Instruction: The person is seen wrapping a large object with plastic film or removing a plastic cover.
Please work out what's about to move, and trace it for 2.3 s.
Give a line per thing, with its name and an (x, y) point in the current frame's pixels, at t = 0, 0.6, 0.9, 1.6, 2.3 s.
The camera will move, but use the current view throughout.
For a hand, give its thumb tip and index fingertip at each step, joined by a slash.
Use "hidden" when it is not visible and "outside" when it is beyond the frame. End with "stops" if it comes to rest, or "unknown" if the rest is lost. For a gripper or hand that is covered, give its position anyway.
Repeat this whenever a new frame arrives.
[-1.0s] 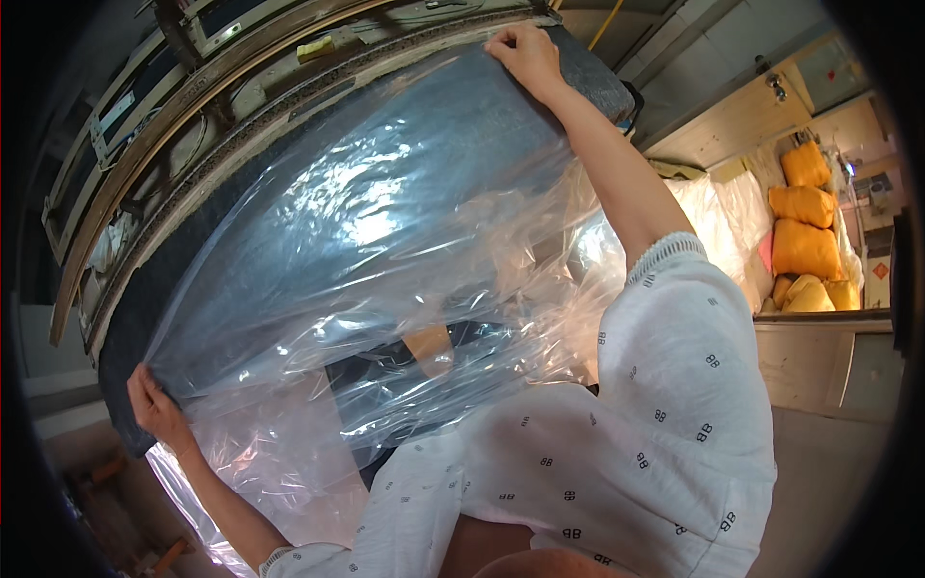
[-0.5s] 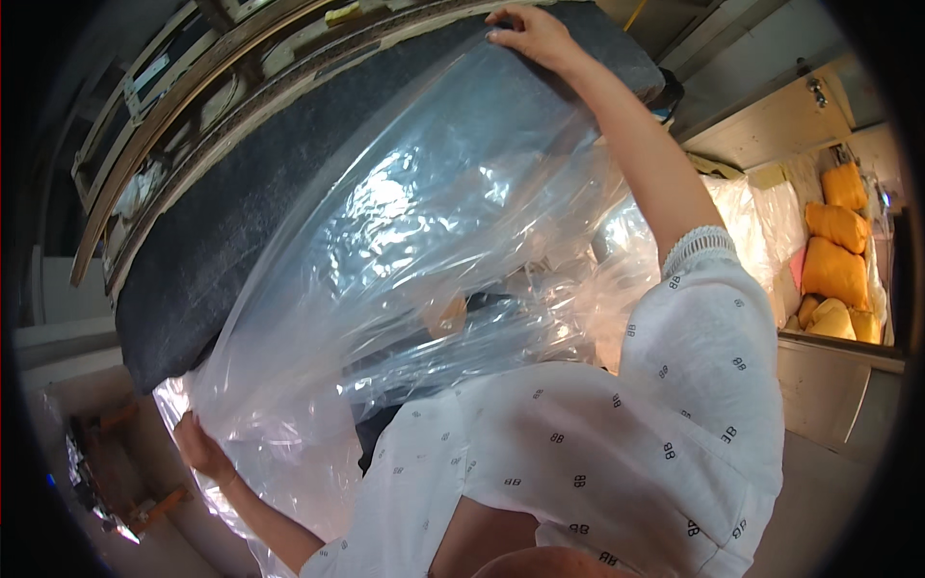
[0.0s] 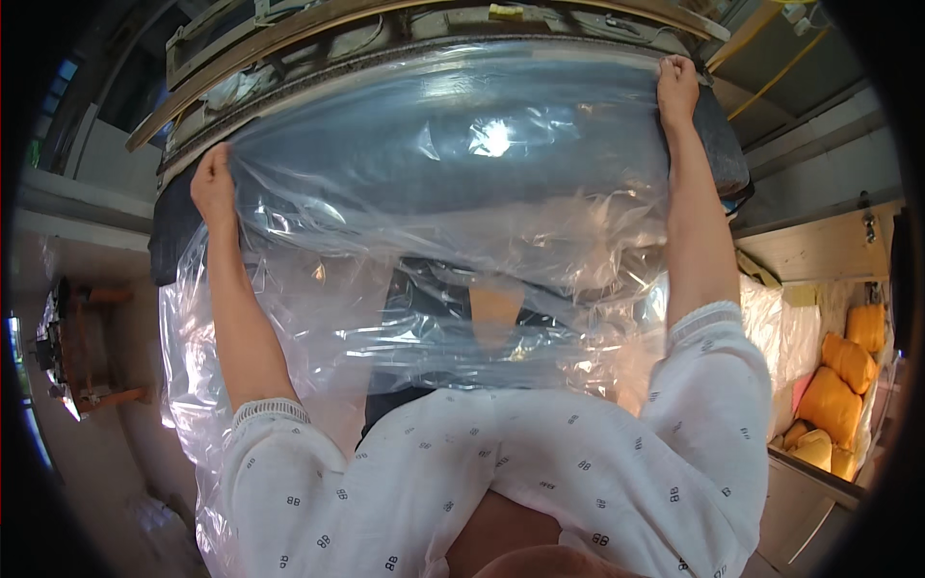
large clear plastic sheet: (434, 238) (455, 209) (456, 209) (478, 224) (302, 286)
left hand: (212, 150)/(212, 148) (233, 109)/(228, 116) (219, 122)/(216, 133) (210, 190)/(203, 186) (351, 159)/(322, 120)
right hand: (660, 58)/(666, 57) (655, 53)/(669, 56) (668, 51)/(680, 60) (677, 102)/(680, 99) (619, 146)/(611, 110)

